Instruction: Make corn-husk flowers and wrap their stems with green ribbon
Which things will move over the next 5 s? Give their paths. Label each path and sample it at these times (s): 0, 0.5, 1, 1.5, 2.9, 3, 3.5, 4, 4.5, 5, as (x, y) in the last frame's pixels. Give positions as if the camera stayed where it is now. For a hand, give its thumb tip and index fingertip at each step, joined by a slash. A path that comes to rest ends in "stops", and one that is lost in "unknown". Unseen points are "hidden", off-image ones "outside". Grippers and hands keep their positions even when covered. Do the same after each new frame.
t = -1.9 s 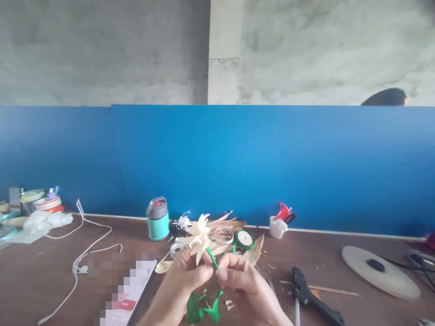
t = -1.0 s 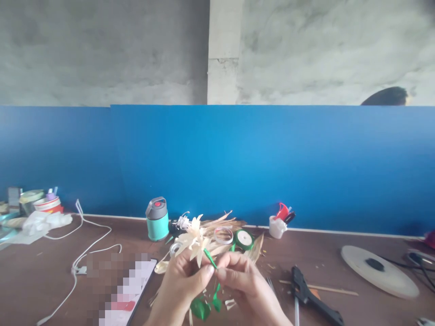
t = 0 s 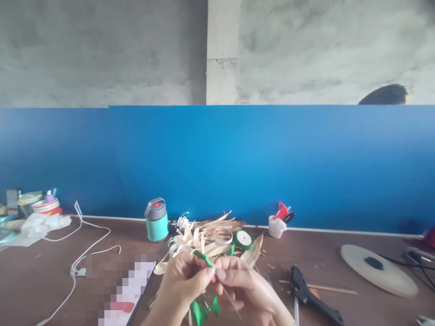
corn-husk flower with wire stem: (192, 247) (194, 242) (194, 242) (199, 241) (196, 240) (194, 241) (190, 244) (189, 238) (210, 243) (226, 250)
green ribbon: (205, 309) (203, 309) (202, 310) (199, 308) (200, 310) (201, 314) (208, 308) (208, 311) (209, 308) (214, 319)
left hand: (216, 266)/(210, 277) (218, 265)/(211, 274) (216, 266)/(208, 274) (210, 261)/(206, 266) (213, 263)/(209, 269) (211, 262)/(210, 272) (212, 262)/(211, 270) (212, 263)/(209, 273) (222, 281)/(212, 284) (232, 299)/(219, 300)
right hand: (217, 271)/(215, 282) (217, 272)/(221, 285) (218, 274)/(220, 285) (220, 271)/(223, 284) (217, 271)/(220, 287) (216, 272)/(220, 285) (214, 261)/(218, 271) (217, 263)/(217, 280) (221, 264)/(214, 265) (230, 280)/(222, 286)

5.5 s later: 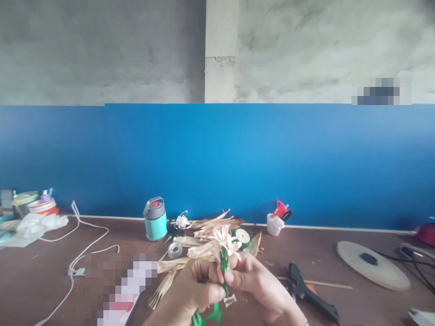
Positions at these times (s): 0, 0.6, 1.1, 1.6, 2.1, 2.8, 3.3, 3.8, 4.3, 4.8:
corn-husk flower with wire stem: (225, 247) (221, 239) (220, 239) (216, 236) (221, 238) (218, 243) (213, 240) (218, 240) (224, 242) (228, 248)
green ribbon: (210, 315) (212, 304) (213, 302) (210, 302) (210, 305) (210, 305) (213, 300) (213, 304) (209, 310) (210, 311)
left hand: (226, 293)/(216, 288) (218, 270)/(213, 271) (215, 272)/(210, 275) (215, 270)/(205, 273) (224, 271)/(214, 275) (221, 274)/(212, 276) (220, 269)/(212, 279) (225, 277)/(210, 283) (224, 285)/(214, 282) (222, 294)/(218, 297)
right hand: (227, 275)/(223, 284) (216, 257)/(219, 269) (217, 256)/(224, 267) (221, 265)/(216, 264) (221, 262)/(220, 269) (221, 264)/(221, 271) (213, 260)/(219, 270) (216, 269)/(220, 270) (225, 281)/(221, 276) (226, 291)/(219, 289)

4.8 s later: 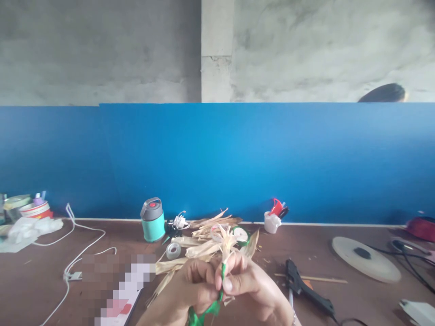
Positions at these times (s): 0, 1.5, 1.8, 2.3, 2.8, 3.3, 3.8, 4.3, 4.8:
corn-husk flower with wire stem: (226, 247) (214, 238) (207, 236) (205, 239) (210, 244) (213, 243) (216, 243) (216, 241) (219, 245)
green ribbon: (207, 311) (207, 295) (206, 301) (206, 303) (208, 303) (214, 305) (213, 305) (215, 307) (220, 312)
left hand: (219, 293)/(216, 296) (211, 261)/(208, 272) (205, 260)/(204, 271) (210, 263)/(205, 246) (211, 277)/(207, 277) (217, 279)/(208, 277) (215, 280)/(210, 281) (212, 285)/(208, 284) (217, 293)/(212, 291)
right hand: (223, 290)/(217, 288) (219, 264)/(213, 267) (217, 261)/(209, 262) (217, 262)/(206, 264) (217, 272)/(214, 275) (213, 273)/(217, 270) (214, 275)/(219, 271) (220, 280)/(217, 274) (221, 282)/(213, 280)

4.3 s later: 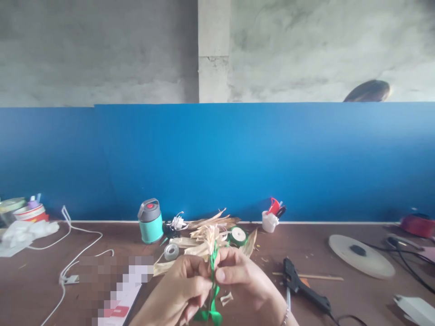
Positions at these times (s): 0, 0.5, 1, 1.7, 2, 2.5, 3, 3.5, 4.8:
green ribbon: (212, 307) (217, 312) (213, 298) (212, 294) (211, 297) (206, 299) (213, 299) (206, 300) (199, 304)
left hand: (210, 285)/(205, 284) (214, 293)/(209, 292) (218, 279)/(206, 280) (213, 271)/(207, 277) (218, 274)/(204, 278) (214, 276)/(208, 277) (212, 279)/(203, 277) (220, 269)/(206, 277) (219, 283)/(203, 280)
right hand: (217, 280)/(214, 275) (217, 282)/(210, 280) (215, 270)/(215, 275) (218, 263)/(213, 272) (217, 264)/(213, 273) (212, 265)/(216, 273) (218, 274)/(207, 269) (209, 267)/(212, 269) (212, 277)/(210, 272)

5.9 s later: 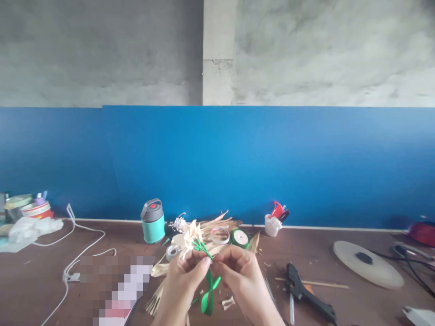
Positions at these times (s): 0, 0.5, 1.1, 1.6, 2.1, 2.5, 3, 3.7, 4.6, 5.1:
corn-husk flower with wire stem: (193, 238) (188, 245) (188, 232) (218, 249) (217, 251) (217, 251) (214, 248) (212, 245) (193, 242) (190, 251)
green ribbon: (209, 294) (209, 296) (205, 289) (219, 314) (214, 312) (216, 322) (221, 305) (223, 304) (217, 292) (211, 295)
left hand: (210, 257)/(207, 260) (216, 258)/(212, 265) (209, 253)/(199, 268) (227, 293)/(215, 292) (218, 295)/(218, 301) (216, 289)/(218, 292) (220, 289)/(213, 291) (220, 281)/(209, 289) (199, 263)/(197, 269) (197, 276)/(194, 281)
right hand: (210, 263)/(217, 269) (208, 259)/(212, 270) (214, 276)/(215, 277) (225, 280)/(218, 289) (224, 280)/(220, 288) (223, 280)/(221, 288) (219, 275)/(218, 281) (212, 272)/(225, 276) (218, 257)/(221, 267) (230, 263)/(228, 277)

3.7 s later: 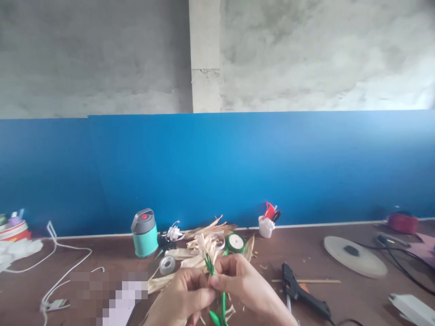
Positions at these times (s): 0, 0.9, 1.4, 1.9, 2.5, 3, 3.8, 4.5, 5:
corn-husk flower with wire stem: (207, 252) (187, 250) (184, 261) (171, 249) (178, 258) (200, 271) stops
green ribbon: (220, 313) (214, 302) (209, 305) (206, 322) outside outside outside outside outside
left hand: (216, 289)/(205, 299) (194, 273)/(193, 279) (192, 287)/(190, 292) (176, 273)/(176, 280) (182, 287)/(180, 293) (206, 302)/(197, 307) unknown
right hand: (207, 280)/(220, 284) (213, 264)/(218, 275) (227, 269)/(226, 284) (222, 276)/(221, 274) (206, 297)/(208, 300) (208, 295)/(214, 298) (207, 294)/(212, 297) (211, 292)/(214, 303) (210, 293)/(216, 299)

